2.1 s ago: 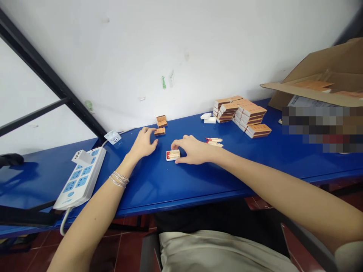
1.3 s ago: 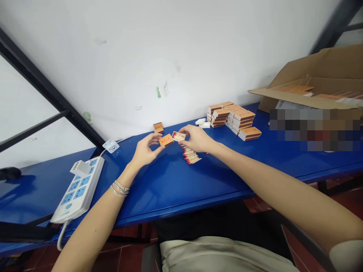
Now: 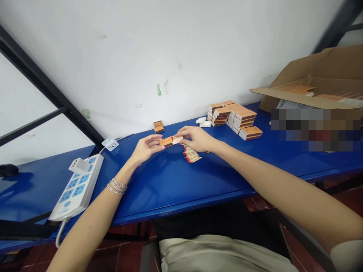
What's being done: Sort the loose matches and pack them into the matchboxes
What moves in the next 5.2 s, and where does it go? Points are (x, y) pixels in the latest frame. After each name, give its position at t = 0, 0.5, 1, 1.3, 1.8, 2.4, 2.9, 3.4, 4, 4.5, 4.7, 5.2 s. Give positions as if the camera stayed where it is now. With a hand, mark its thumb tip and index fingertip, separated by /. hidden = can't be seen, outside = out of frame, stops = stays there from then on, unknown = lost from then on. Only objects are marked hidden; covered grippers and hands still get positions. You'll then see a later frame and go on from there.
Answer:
orange matchbox sleeve: (166, 142) (165, 145) (166, 146) (165, 145) (166, 145) (168, 146) (169, 146) (167, 145) (155, 131) (182, 125) (187, 125) (253, 124)
left hand: (166, 148)/(163, 137) (174, 152)/(172, 141) (175, 153)/(173, 140) (174, 151)/(172, 141) (174, 150)/(171, 140) (178, 151)/(174, 143) (178, 151)/(174, 141) (176, 150)/(172, 140) (163, 135)/(157, 129) (189, 134)/(180, 119) (197, 137)/(186, 118) (157, 133)/(153, 127)
right hand: (179, 141)/(172, 138) (173, 141)/(171, 140) (172, 138)/(173, 142) (174, 141)/(172, 139) (177, 140)/(173, 136) (176, 138)/(175, 138) (174, 135)/(170, 142) (168, 138)/(168, 140) (189, 112)/(188, 112) (188, 130)/(186, 123) (194, 130)/(189, 120) (263, 125)/(257, 120)

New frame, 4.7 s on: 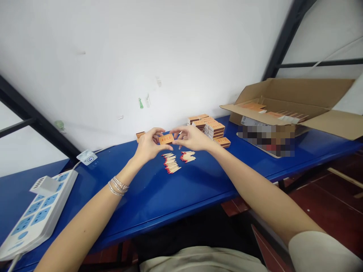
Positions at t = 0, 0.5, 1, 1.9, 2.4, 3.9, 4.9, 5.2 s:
orange matchbox sleeve: (166, 139) (223, 137) (223, 140) stops
orange matchbox sleeve: (142, 141) (142, 141) (142, 140) (146, 160) (139, 151) stops
white matchbox tray: (185, 136) (185, 136) (185, 136) (185, 136) (182, 136) (170, 141) (168, 175) (168, 175)
left hand: (175, 150)/(166, 132) (140, 145)/(137, 139) (140, 144)/(141, 140) (143, 165)/(145, 156) (139, 154)/(140, 147) (174, 168)/(175, 154) (169, 166)/(163, 153) (169, 166)/(165, 158)
right hand: (173, 143)/(169, 134) (230, 138)/(227, 133) (231, 137)/(229, 130) (176, 179)/(160, 152) (186, 139)/(183, 137) (177, 147)/(176, 145) (172, 167)/(171, 156) (172, 163)/(171, 157)

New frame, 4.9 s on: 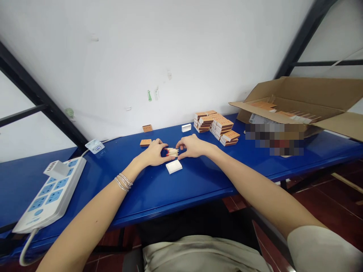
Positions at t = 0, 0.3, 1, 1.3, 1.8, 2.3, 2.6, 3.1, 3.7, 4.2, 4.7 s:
left hand: (175, 158)/(169, 146) (175, 158)/(170, 151) (175, 158)/(170, 151) (173, 159)/(169, 152) (171, 155)/(167, 153) (170, 154)/(165, 156) (169, 153)/(164, 155) (167, 152)/(165, 155) (169, 152)/(163, 158) (169, 154)/(163, 160) (169, 154)/(166, 158)
right hand: (178, 159)/(176, 150) (178, 156)/(176, 151) (176, 156)/(176, 151) (173, 155)/(171, 149) (171, 156)/(170, 152) (173, 152)/(171, 152) (173, 152)/(172, 154) (174, 152)/(172, 152) (171, 151)/(172, 153) (172, 156)/(171, 153) (170, 158)/(168, 152)

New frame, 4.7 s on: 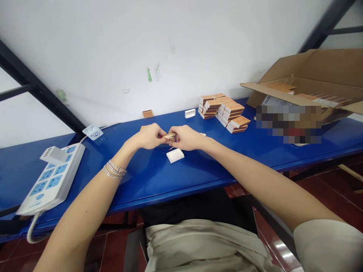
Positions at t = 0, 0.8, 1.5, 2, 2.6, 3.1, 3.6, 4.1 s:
bunch of red-tipped matches: (169, 137) (168, 139) (176, 149) (175, 145) (175, 153) stops
left hand: (171, 140)/(167, 145) (171, 143)/(168, 147) (174, 153)/(169, 159) (176, 149)/(176, 151) (171, 155)/(171, 160) (174, 153)/(175, 153) (175, 153)/(172, 155) (177, 155)/(176, 153)
right hand: (171, 145)/(169, 139) (173, 142)/(170, 139) (188, 152)/(182, 149) (182, 147)/(173, 145) (191, 144)/(188, 145) (190, 144)/(187, 145) (189, 145)/(187, 144) (187, 147)/(186, 147)

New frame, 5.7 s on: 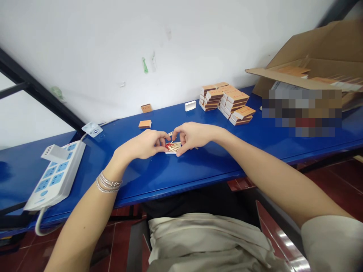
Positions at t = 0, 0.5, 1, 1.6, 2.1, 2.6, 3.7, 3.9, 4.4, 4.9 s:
left hand: (169, 150)/(171, 143) (171, 147)/(173, 144) (173, 156)/(169, 157) (168, 151)/(166, 152) (172, 146)/(169, 146) (173, 152)/(169, 143) (172, 150)/(170, 140) (169, 150)/(167, 140) (171, 149)/(169, 142) (172, 149)/(171, 144)
right hand: (177, 159)/(173, 143) (177, 151)/(178, 146) (179, 160)/(173, 141) (177, 153)/(172, 143) (181, 146)/(172, 142) (183, 150)/(177, 142) (179, 149)/(178, 143) (180, 147)/(178, 142) (177, 146)/(175, 141) (177, 144)/(177, 142)

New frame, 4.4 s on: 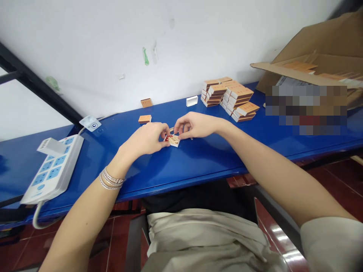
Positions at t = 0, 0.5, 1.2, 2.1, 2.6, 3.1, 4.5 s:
white matchbox tray: (173, 141) (172, 140) (175, 141) (165, 141) (166, 140) stops
bunch of red-tipped matches: (173, 139) (172, 139) (174, 140) (164, 139) (166, 139) stops
left hand: (170, 144)/(169, 138) (172, 144)/(171, 139) (173, 146)/(176, 133) (165, 150)/(163, 134) (169, 148)/(165, 132) (174, 130)/(170, 129) (167, 135)/(168, 134)
right hand: (178, 142)/(175, 137) (177, 140)/(177, 138) (181, 130)/(178, 130) (173, 131)/(173, 130) (175, 127)/(175, 128) (178, 129)/(175, 130) (177, 131)/(169, 130)

